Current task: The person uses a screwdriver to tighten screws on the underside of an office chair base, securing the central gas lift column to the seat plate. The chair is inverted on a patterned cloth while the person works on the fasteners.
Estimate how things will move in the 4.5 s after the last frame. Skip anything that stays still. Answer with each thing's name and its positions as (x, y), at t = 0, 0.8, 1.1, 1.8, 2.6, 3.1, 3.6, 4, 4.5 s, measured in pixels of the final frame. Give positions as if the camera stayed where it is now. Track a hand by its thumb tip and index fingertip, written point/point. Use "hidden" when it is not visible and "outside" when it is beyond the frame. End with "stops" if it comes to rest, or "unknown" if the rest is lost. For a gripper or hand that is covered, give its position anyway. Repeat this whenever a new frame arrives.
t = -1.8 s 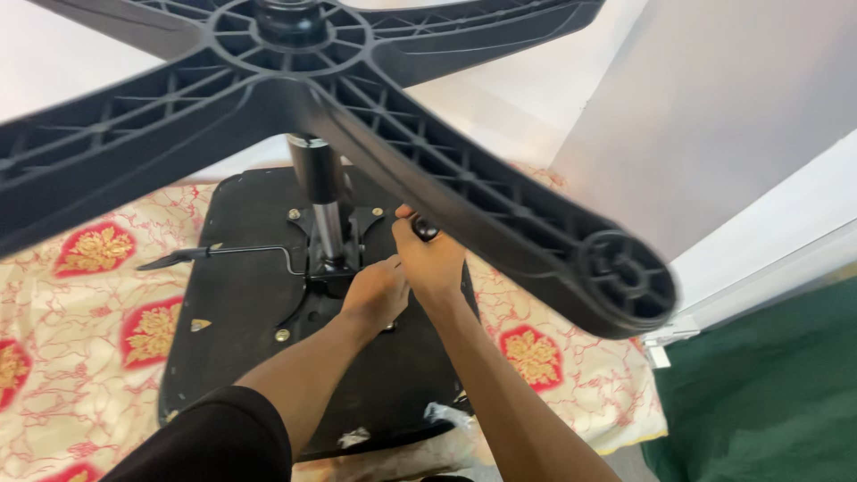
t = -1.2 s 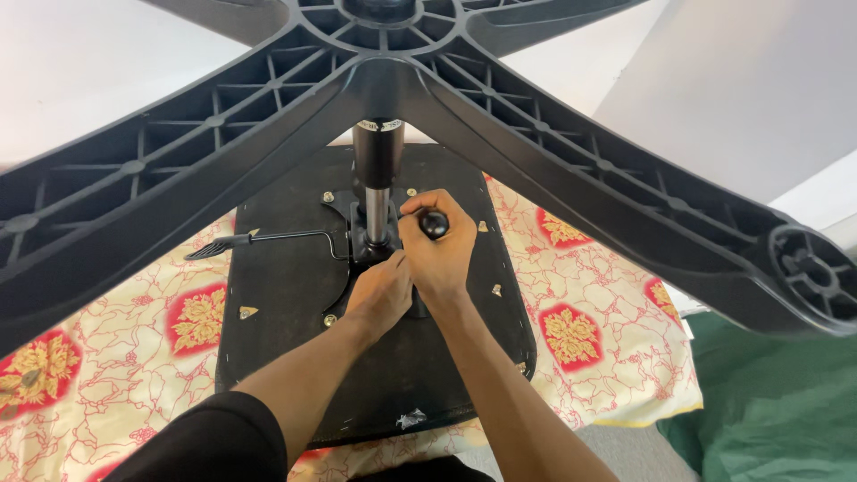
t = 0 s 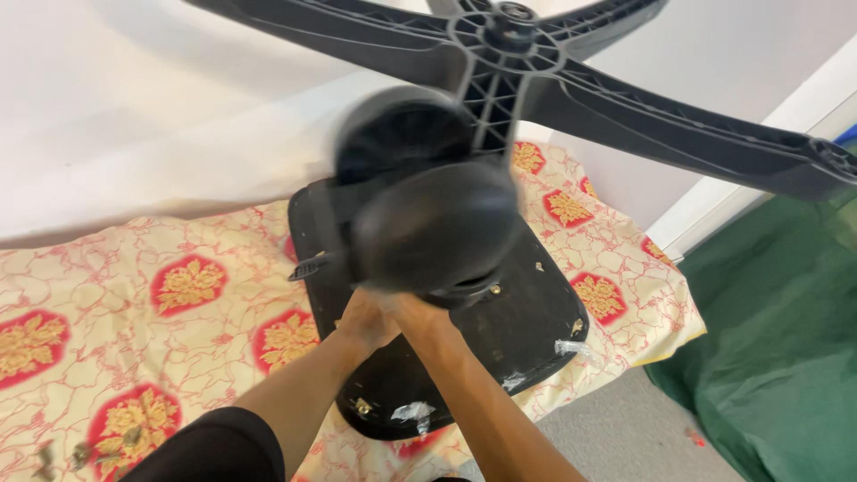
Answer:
black-handled screwdriver: hidden (384, 232) (390, 230) (374, 199) (390, 192) (388, 166) (391, 171) (389, 169) (385, 162)
left hand: (402, 311)/(401, 303) (386, 289)/(380, 289) (392, 290)/(387, 289) (368, 282)/(364, 284) (357, 219)/(357, 216) (366, 214)/(369, 211) (370, 224)/(370, 222) stops
right hand: (382, 248)/(402, 199) (366, 213)/(448, 143) (374, 210)/(458, 147) (347, 177)/(372, 156) (368, 197)/(381, 154) (363, 158)/(380, 125) (366, 156)/(389, 119) (367, 157)/(393, 120) (363, 154)/(369, 121)

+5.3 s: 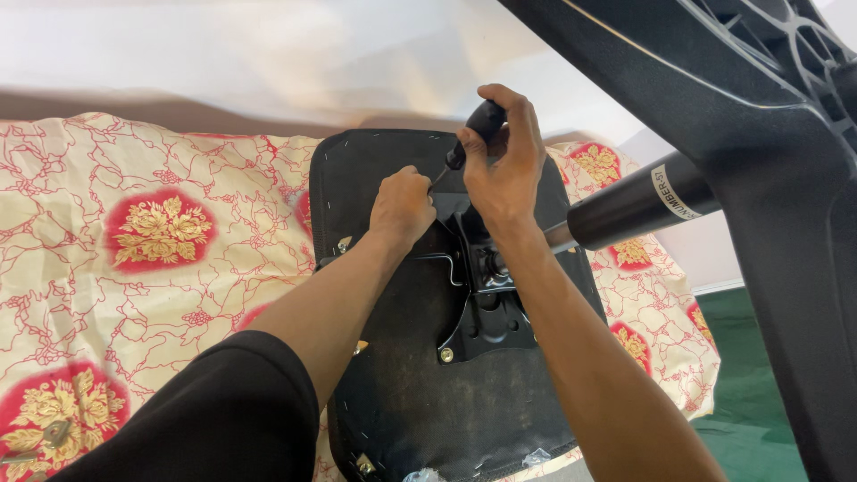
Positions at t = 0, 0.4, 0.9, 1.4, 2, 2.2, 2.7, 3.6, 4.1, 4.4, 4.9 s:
black-handled screwdriver: (471, 135) (484, 140) (482, 140) (482, 150) (468, 143) (468, 144) (473, 147) (482, 150) (488, 145) (488, 144) (480, 144)
right hand: (458, 125)/(489, 95) (475, 128)/(503, 98) (472, 131)/(496, 105) (472, 125)/(504, 121) (466, 150)/(471, 106) (466, 150)/(473, 110) (458, 144)/(484, 114) (471, 136)/(498, 104) (474, 147)/(500, 111) (471, 135)/(511, 108) (476, 150)/(490, 104)

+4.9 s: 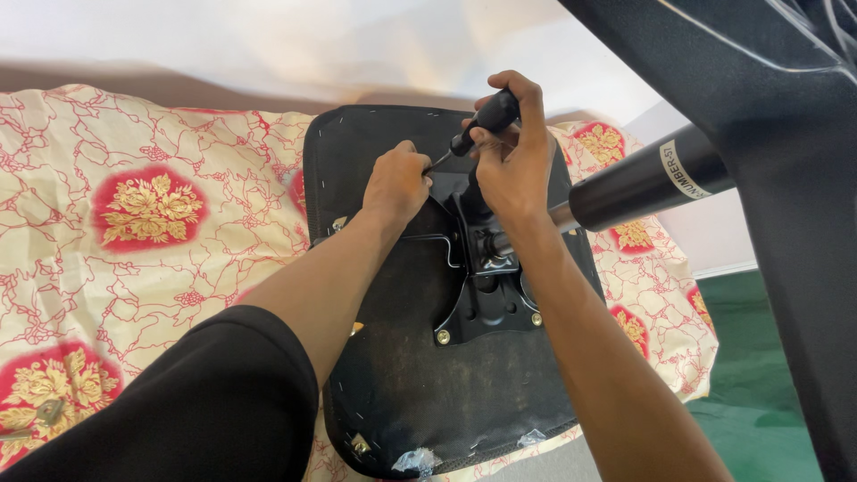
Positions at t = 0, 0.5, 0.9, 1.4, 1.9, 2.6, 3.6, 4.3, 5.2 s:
right hand: (476, 130)/(492, 81) (464, 123)/(499, 87) (467, 120)/(507, 109) (471, 135)/(494, 95) (475, 132)/(503, 98) (467, 120)/(506, 104) (469, 136)/(492, 94) (471, 133)/(500, 93) (472, 100)/(519, 95)

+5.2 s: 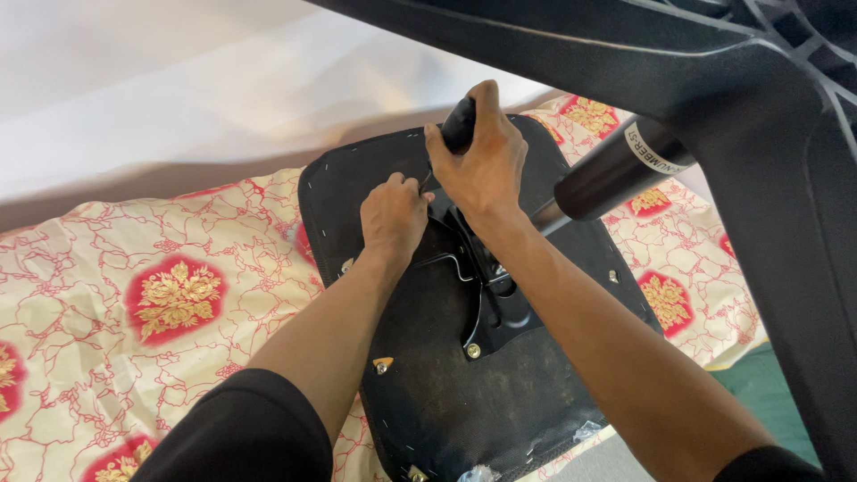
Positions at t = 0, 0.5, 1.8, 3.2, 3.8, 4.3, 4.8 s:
left hand: (429, 197)/(415, 201) (422, 207)/(417, 205) (427, 195)/(415, 197) (422, 196)/(420, 192) (429, 186)/(419, 198) (427, 195)/(420, 195) (428, 187)/(426, 177)
right hand: (427, 125)/(468, 106) (429, 150)/(444, 99) (417, 132)/(453, 97) (429, 129)/(461, 111) (441, 156)/(444, 110) (427, 152)/(459, 113) (435, 127)/(481, 117)

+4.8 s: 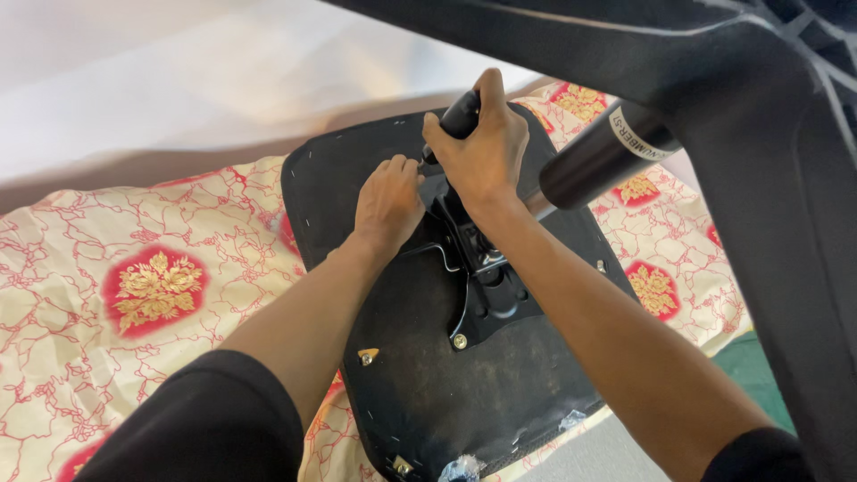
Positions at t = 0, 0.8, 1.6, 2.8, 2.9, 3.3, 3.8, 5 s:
left hand: (421, 177)/(419, 166) (440, 160)/(434, 135) (440, 164)/(429, 138) (447, 167)/(431, 142) (445, 165)/(433, 143) (445, 164)/(437, 142) (439, 164)/(428, 139) (441, 179)/(422, 141)
right hand: (429, 115)/(476, 106) (440, 143)/(448, 87) (419, 120)/(460, 99) (423, 128)/(455, 100) (422, 128)/(456, 102) (430, 134)/(459, 79) (420, 125)/(449, 100) (418, 123)/(446, 87)

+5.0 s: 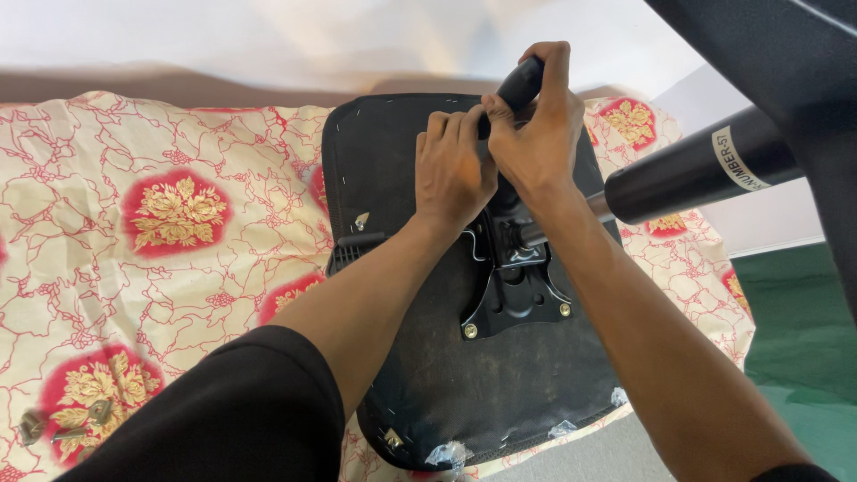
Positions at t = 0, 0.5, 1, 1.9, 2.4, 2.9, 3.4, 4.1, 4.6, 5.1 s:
left hand: (486, 156)/(479, 112) (511, 118)/(498, 123) (500, 120)/(485, 146) (497, 145)/(489, 146) (511, 121)/(507, 123) (506, 131)/(493, 109) (517, 110)/(502, 126) (513, 131)/(498, 142) (514, 126)/(500, 118) (521, 107)/(506, 127)
right hand: (484, 90)/(529, 59) (490, 92)/(535, 63) (502, 101)/(509, 43) (490, 100)/(516, 73) (488, 99)/(521, 78) (482, 95)/(521, 81) (483, 98)/(532, 96) (506, 102)/(520, 68) (489, 97)/(517, 68) (491, 92)/(528, 81)

